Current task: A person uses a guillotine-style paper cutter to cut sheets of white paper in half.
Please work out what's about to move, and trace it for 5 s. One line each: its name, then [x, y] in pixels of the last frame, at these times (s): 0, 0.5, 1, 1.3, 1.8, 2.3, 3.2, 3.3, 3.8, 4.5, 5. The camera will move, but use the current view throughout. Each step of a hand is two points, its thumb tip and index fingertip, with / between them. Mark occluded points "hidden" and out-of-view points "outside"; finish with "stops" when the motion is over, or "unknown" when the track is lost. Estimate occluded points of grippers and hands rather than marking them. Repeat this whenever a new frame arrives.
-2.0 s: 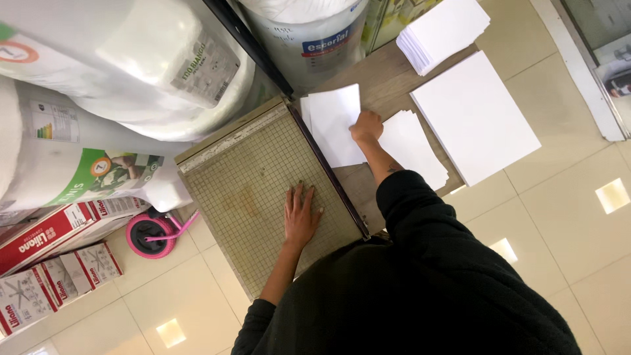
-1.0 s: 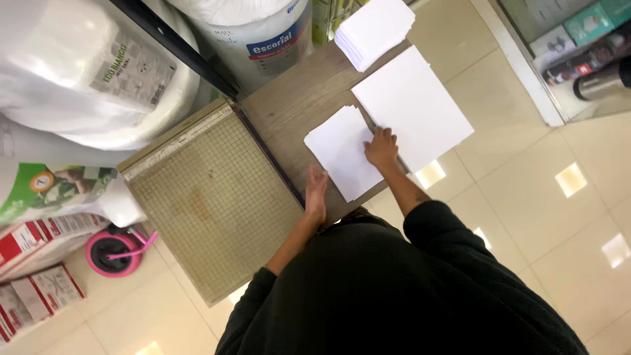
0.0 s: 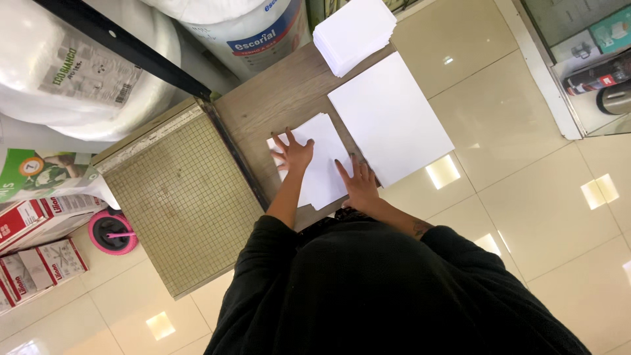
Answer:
small stack of white half sheets: [315, 163] [319, 163] [321, 164] [320, 163] [321, 162] [322, 162] [326, 163] [279, 180] stops
white paper sheet: hidden hidden hidden hidden hidden hidden hidden hidden [386, 121] [393, 112] [293, 147]
left hand: [312, 141]/[288, 129] [317, 146]/[292, 130] [317, 152]/[293, 130] [317, 152]/[291, 131] [324, 150]/[297, 126] [269, 166]/[282, 161] [293, 187]/[292, 192] [313, 172]/[298, 177] [383, 197]/[378, 168] [377, 168]/[357, 143] [252, 180]/[250, 179]
right hand: [342, 206]/[336, 160] [345, 196]/[337, 159] [347, 194]/[338, 161] [347, 194]/[335, 159] [342, 194]/[333, 152] [340, 124]/[348, 136] [358, 158]/[371, 156] [378, 151]/[390, 140] [414, 148]/[446, 126] [438, 135]/[441, 132] [349, 123]/[350, 113]

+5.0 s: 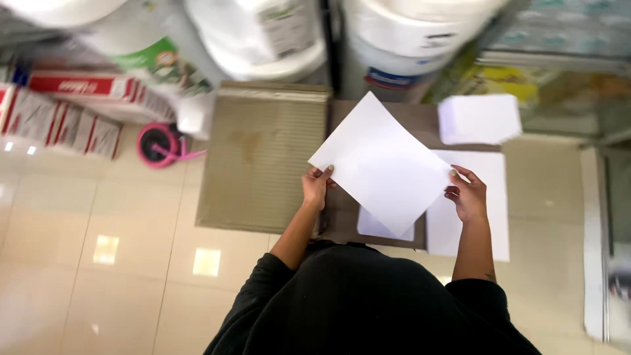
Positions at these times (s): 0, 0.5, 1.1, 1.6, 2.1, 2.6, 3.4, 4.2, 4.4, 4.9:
black paper cutter blade arm: [335, 35] [335, 35] [335, 35] [335, 35] [335, 35] [335, 35] [335, 35] [281, 4] [272, 83] [308, 182]
white paper sheet: [383, 164] [284, 158] [262, 147] [314, 147] [335, 141] [337, 139] [331, 144] stops
left hand: [333, 167]/[330, 167] [243, 190]/[246, 195] [225, 189]/[214, 179] [258, 168]/[253, 155] [288, 153]/[288, 119] [289, 151]/[289, 117] [286, 146]/[286, 111] [288, 151]/[288, 116] [287, 152]/[287, 119] [288, 157]/[286, 122]
right hand: [444, 174]/[448, 167] [320, 164]/[326, 151] [317, 146]/[329, 136] [355, 164]/[364, 151] [376, 157]/[384, 145] [378, 153]/[386, 141] outside outside [235, 76]/[253, 67] [282, 266]/[299, 257]

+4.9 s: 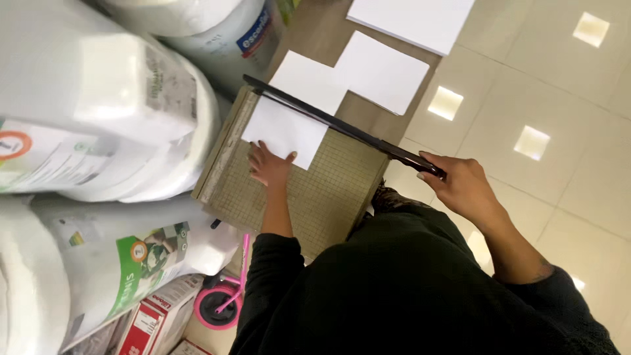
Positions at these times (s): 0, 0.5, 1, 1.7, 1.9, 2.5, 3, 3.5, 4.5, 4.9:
black paper cutter blade arm: [340, 126] [337, 121] [291, 80] [139, 9] [160, 30] stops
white paper sheet: [296, 109] [296, 109] [296, 109] [296, 109] [296, 109] [301, 106] [307, 95] [303, 95] [365, 78] [366, 82]
left hand: [295, 153]/[258, 142] [297, 151]/[261, 141] [292, 149]/[257, 139] [294, 151]/[258, 140] [293, 151]/[257, 139] [304, 139]/[267, 128] [339, 113]/[314, 102] [348, 106]/[324, 108] [371, 73]/[351, 92] [368, 87]/[352, 100]
right hand: [425, 172]/[421, 153] [430, 164]/[432, 154] [313, 108]/[308, 65] outside/[168, 16] outside/[167, 18] [287, 93]/[287, 80] [318, 78]/[319, 65] [315, 72]/[316, 64] [380, 67]/[381, 52] [388, 66]/[388, 51]

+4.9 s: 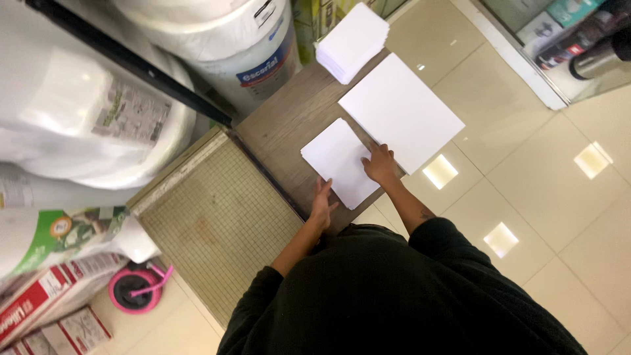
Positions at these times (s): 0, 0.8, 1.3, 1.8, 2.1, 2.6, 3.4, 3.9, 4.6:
white paper sheet: hidden [408, 112] [408, 112] [408, 112] [404, 111] [419, 101] [318, 175] [240, 225] [244, 203]
left hand: [332, 178]/[319, 177] [372, 164]/[370, 161] [390, 142]/[387, 150] [388, 137]/[385, 148] [389, 136]/[387, 148] [379, 138]/[356, 143] [251, 238]/[263, 221] [210, 281]/[208, 278] [215, 255]/[215, 250]
right hand: [364, 160]/[370, 146] [444, 144]/[465, 130] [443, 141]/[464, 115] [444, 136]/[460, 113] [451, 125]/[455, 120] [480, 115]/[482, 112] [364, 119]/[363, 115] [281, 165]/[277, 146] [302, 190]/[308, 176]

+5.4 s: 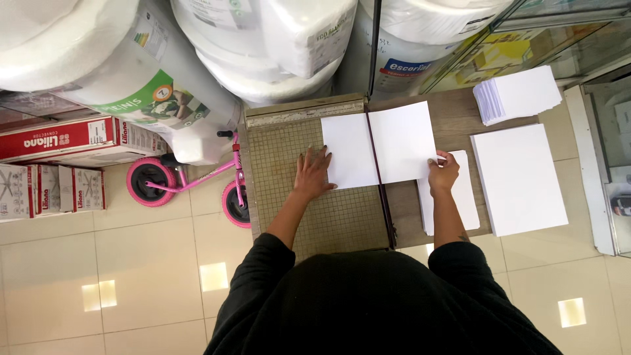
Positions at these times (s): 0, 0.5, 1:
right hand: [431, 160]/[436, 150] [433, 154]/[439, 147] [437, 111]/[443, 103]

